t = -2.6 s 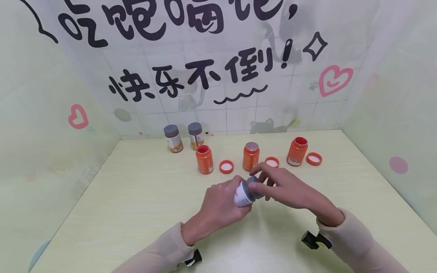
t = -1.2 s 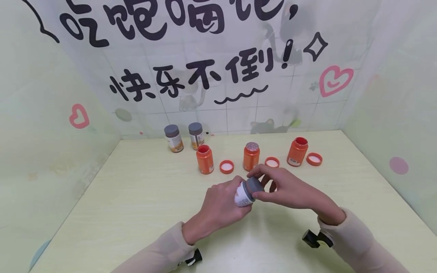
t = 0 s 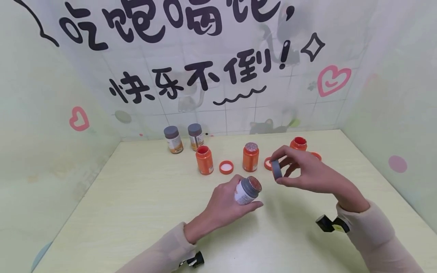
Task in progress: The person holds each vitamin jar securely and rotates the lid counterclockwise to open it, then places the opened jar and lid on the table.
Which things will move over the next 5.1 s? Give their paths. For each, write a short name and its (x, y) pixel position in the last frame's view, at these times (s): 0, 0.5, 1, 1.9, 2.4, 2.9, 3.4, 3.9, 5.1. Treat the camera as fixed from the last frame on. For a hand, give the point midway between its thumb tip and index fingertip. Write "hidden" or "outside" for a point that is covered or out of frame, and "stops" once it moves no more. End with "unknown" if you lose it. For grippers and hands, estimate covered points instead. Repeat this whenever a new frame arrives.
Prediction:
white-labeled vitamin jar: (244, 193) (252, 183) (276, 177) (308, 178) stops
gray lid with orange inside: (277, 170) (295, 159) (316, 155) (335, 162) (330, 175) (326, 182) (324, 182) (325, 183) hidden
left hand: (249, 194) (255, 181) (273, 169) (302, 173) (298, 174) (255, 161) (186, 129) (153, 128) (165, 137)
right hand: (268, 172) (287, 160) (307, 154) (321, 160) (321, 176) (316, 181) (313, 182) (317, 177) (277, 203)

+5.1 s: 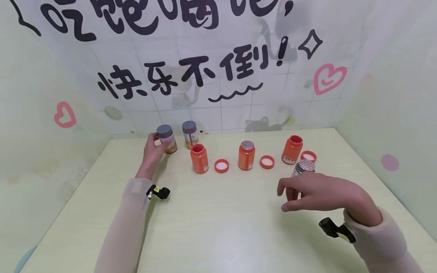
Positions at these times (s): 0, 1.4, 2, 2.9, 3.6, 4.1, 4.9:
white-labeled vitamin jar: (168, 142) (212, 149) (243, 176) (253, 189) stops
gray lid with orange inside: (164, 130) (217, 137) (251, 169) (259, 183) stops
left hand: (158, 135) (216, 145) (246, 177) (248, 187) stops
right hand: (275, 204) (243, 177) (245, 168) (248, 178) (250, 179) stops

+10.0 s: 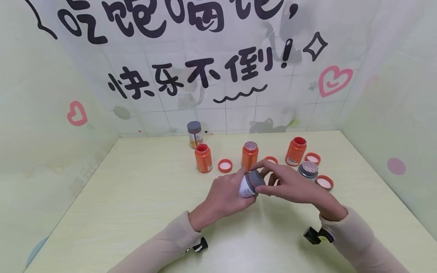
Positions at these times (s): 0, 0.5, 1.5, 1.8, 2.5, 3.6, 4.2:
white-labeled vitamin jar: (247, 187) (247, 188) (248, 188) (247, 188) (247, 182) (252, 180) (253, 176)
gray lid with orange inside: (257, 180) (257, 181) (259, 182) (258, 181) (268, 173) (276, 172) (272, 183)
left hand: (246, 186) (247, 187) (247, 187) (247, 188) (248, 180) (249, 175) (205, 133)
right hand: (247, 180) (246, 177) (248, 180) (248, 182) (258, 174) (265, 173) (261, 184)

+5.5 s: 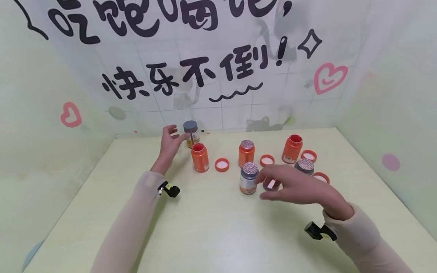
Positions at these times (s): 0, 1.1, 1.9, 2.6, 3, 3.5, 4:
vitamin jar with gray lid: (191, 133) (173, 136) (196, 159) (243, 193) (245, 195) (244, 196) (241, 194)
left hand: (176, 130) (172, 130) (201, 160) (243, 197) (241, 196) (243, 199) (240, 196)
right hand: (251, 191) (232, 199) (230, 192) (234, 185) (243, 188) (248, 189) (244, 187)

